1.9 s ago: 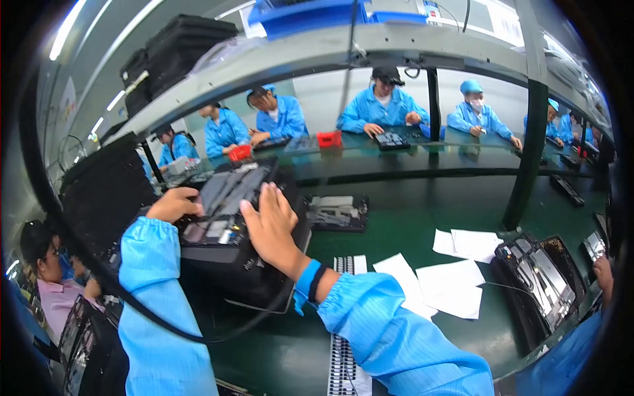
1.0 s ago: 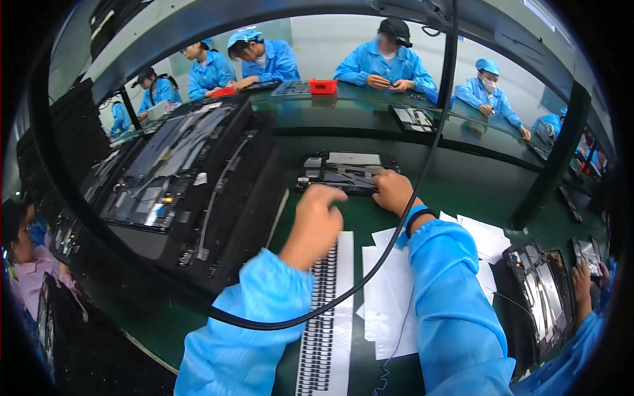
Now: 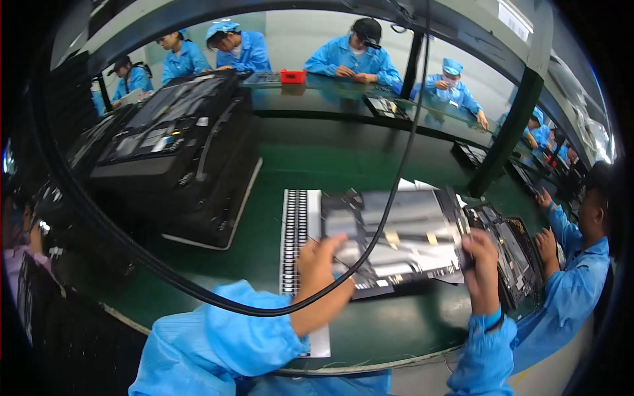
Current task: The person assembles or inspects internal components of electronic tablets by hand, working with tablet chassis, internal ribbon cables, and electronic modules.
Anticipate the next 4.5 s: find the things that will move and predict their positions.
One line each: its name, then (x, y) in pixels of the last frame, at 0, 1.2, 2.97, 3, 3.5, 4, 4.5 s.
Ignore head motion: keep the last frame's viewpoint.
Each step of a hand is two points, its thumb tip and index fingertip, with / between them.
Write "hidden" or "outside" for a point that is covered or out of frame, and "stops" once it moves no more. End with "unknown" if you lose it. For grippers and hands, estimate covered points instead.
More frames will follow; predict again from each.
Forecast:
stack of black foam trays: (183, 168) (183, 168) (236, 126) (238, 123) (230, 122) (216, 118) (204, 118)
open tablet chassis: (168, 114) (171, 114) (229, 82) (229, 81) (222, 83) (211, 81) (190, 85)
open tablet chassis: (391, 241) (433, 269) stops
white strip of black stickers: (302, 262) (302, 262) (302, 262) (302, 262) (302, 262) (302, 262) (302, 276)
left hand: (347, 281)/(344, 240) (112, 177)/(92, 174) (176, 140)/(194, 141) (176, 135)/(195, 138) (160, 128)/(170, 127) (165, 95)/(156, 98) (295, 277)/(303, 241)
right hand: (465, 241)/(464, 231) (231, 63)/(247, 64) (310, 127)/(298, 131) (309, 129)/(298, 133) (295, 107)/(300, 112) (264, 82)/(256, 96) (377, 195)/(384, 182)

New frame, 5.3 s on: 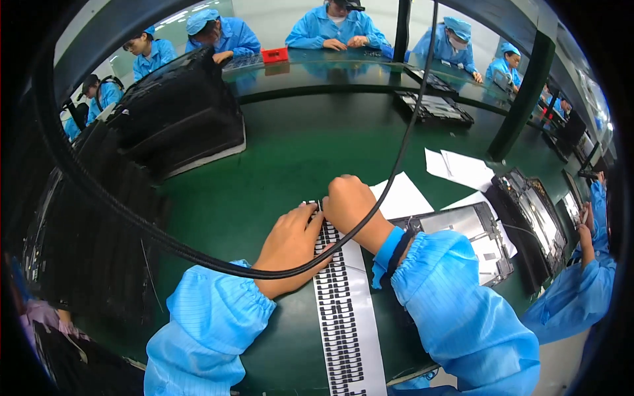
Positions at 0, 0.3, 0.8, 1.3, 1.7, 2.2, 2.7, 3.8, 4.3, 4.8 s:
open tablet chassis: (456, 247) (456, 247) (451, 259) (439, 257) (428, 264) (425, 267) (420, 270) (446, 256) (446, 256) (419, 263)
white strip of black stickers: (343, 297) (341, 309) (336, 258) (336, 258) (336, 258) (336, 258) (336, 258) (337, 292) (340, 314) (340, 235)
left hand: (327, 248)/(321, 212) (328, 243)/(319, 212) (382, 325)/(384, 262) (399, 352)/(421, 312) (407, 344)/(421, 328) (415, 343)/(428, 328) (412, 342)/(419, 334) (329, 251)/(329, 218) (326, 252)/(335, 223) (416, 340)/(444, 320)
right hand: (329, 199)/(333, 199) (317, 199)/(326, 197) (512, 259)/(510, 260) (474, 317)/(477, 310) (449, 321)/(454, 313) (448, 320)/(453, 313) (449, 324)/(453, 311) (331, 203)/(334, 200) (317, 202)/(324, 198) (497, 300)/(499, 300)

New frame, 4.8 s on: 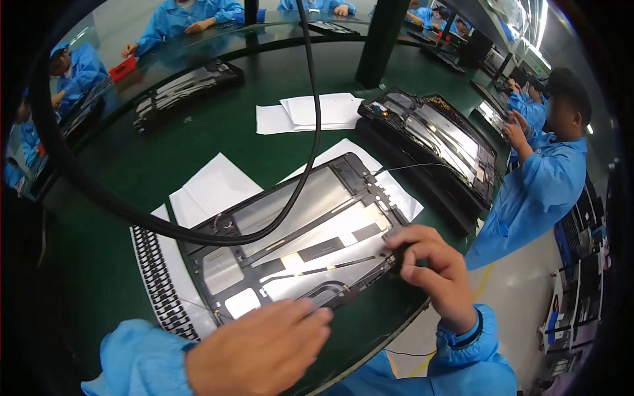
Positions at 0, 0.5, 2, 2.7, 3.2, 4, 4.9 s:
open tablet chassis: (297, 243) (295, 245) (305, 236) (306, 244) (116, 265) (82, 268) (82, 268)
tablet chassis on black foam tray: (188, 94) (188, 94) (188, 94) (188, 94) (188, 94) (116, 139) (178, 143)
left hand: (299, 357)/(322, 329) (327, 330)/(344, 312) (358, 316)/(375, 291) (280, 215)/(253, 178) (73, 242)/(85, 254) (83, 180)/(70, 175) (64, 218)/(67, 210)
right hand: (407, 272)/(411, 270) (393, 275)/(397, 270) (392, 278)/(394, 270) (312, 342)/(362, 290) (149, 331)/(141, 223) (169, 131)/(171, 108) (360, 194)/(330, 148)

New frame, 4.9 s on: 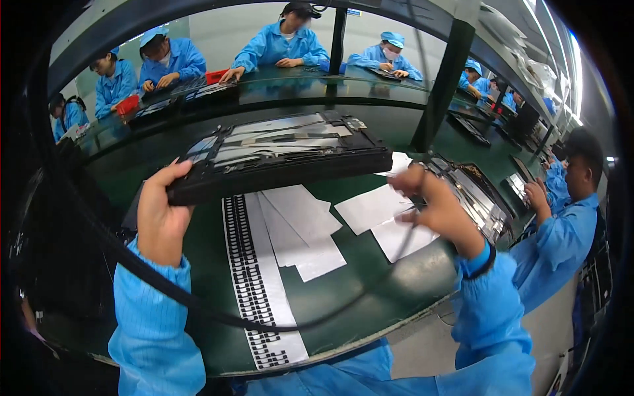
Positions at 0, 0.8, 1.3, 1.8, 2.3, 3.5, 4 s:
tablet chassis on black foam tray: (280, 153) (239, 185) (245, 195) (243, 193) (338, 207) (316, 206) (349, 188)
white backing paper sheets: (300, 230) (300, 230) (300, 230) (310, 271) (313, 290) (305, 280) (350, 294)
white backing paper sheets: (384, 218) (370, 234) (342, 264) (360, 291) (353, 295) (325, 294) (370, 302)
left hand: (180, 160)/(182, 157) (137, 221)/(136, 196) (139, 231)/(141, 206) (140, 231)/(142, 206) (235, 235)/(240, 217) (266, 232)/(254, 206) (263, 255)/(245, 210)
right hand: (403, 217)/(391, 183) (382, 237)/(379, 207) (333, 246)/(333, 226) (343, 276)/(345, 237) (358, 320)/(364, 272) (307, 285)/(326, 256) (406, 190)/(402, 190)

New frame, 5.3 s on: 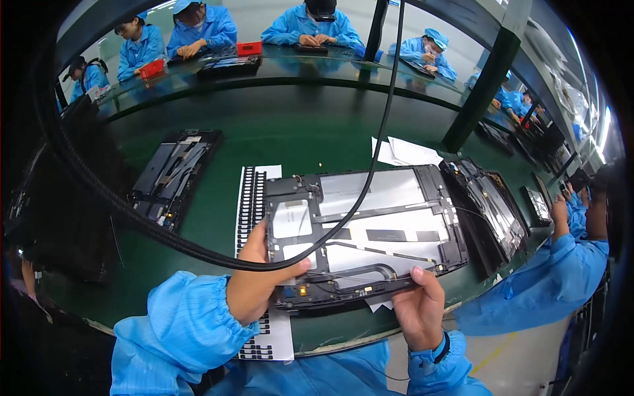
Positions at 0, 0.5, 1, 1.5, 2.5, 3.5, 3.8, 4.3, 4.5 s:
tablet chassis on black foam tray: (362, 233) (374, 214) (387, 191) (364, 242) (374, 230) (357, 239) stops
white strip of black stickers: (260, 262) (260, 262) (260, 262) (260, 262) (275, 264) (258, 229) stops
left hand: (311, 258)/(288, 215) (308, 246)/(273, 181) (328, 205)/(314, 158) (289, 268)/(283, 232) (279, 221)/(275, 188) (328, 303)/(343, 290) (334, 309)/(351, 298) (333, 306)/(351, 297) (336, 308)/(357, 301)
right hand: (417, 270)/(406, 250) (433, 231)/(438, 225) (463, 202)/(459, 189) (427, 235)/(433, 225) (276, 177)/(283, 178) (411, 293)/(414, 289) (381, 302)/(388, 295) (375, 303)/(382, 295) (374, 302)/(382, 294)

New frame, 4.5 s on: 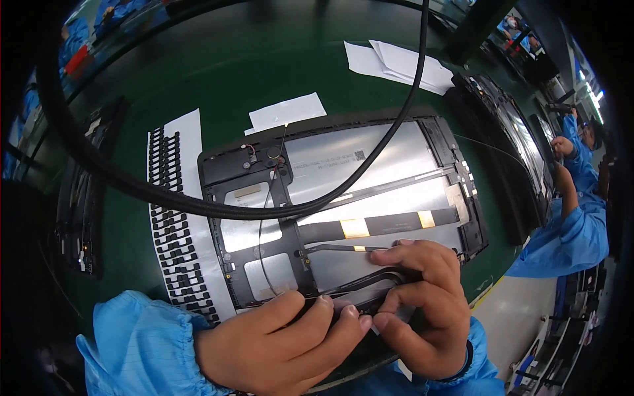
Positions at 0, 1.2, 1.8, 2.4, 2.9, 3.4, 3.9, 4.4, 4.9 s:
tablet chassis on black foam tray: (342, 213) (356, 214) (356, 214) (363, 203) (364, 200) (372, 197) (368, 200) (365, 201) (358, 194)
white strip of black stickers: (182, 226) (212, 269) (205, 264) (172, 181) stops
left hand: (325, 338)/(355, 324) (222, 350)/(242, 336) (222, 340)/(235, 325) (394, 311)/(424, 287) (389, 325)/(419, 292) (411, 320)/(433, 288) (404, 317)/(421, 287) (391, 301)/(422, 280) (393, 308)/(419, 288)
right hand: (381, 322)/(393, 310) (296, 395)/(290, 369) (250, 378)/(251, 381) (453, 273)/(458, 268) (449, 279)/(455, 273) (463, 278)/(468, 270) (446, 281)/(454, 266) (447, 278)/(455, 267) (442, 268)/(449, 260)

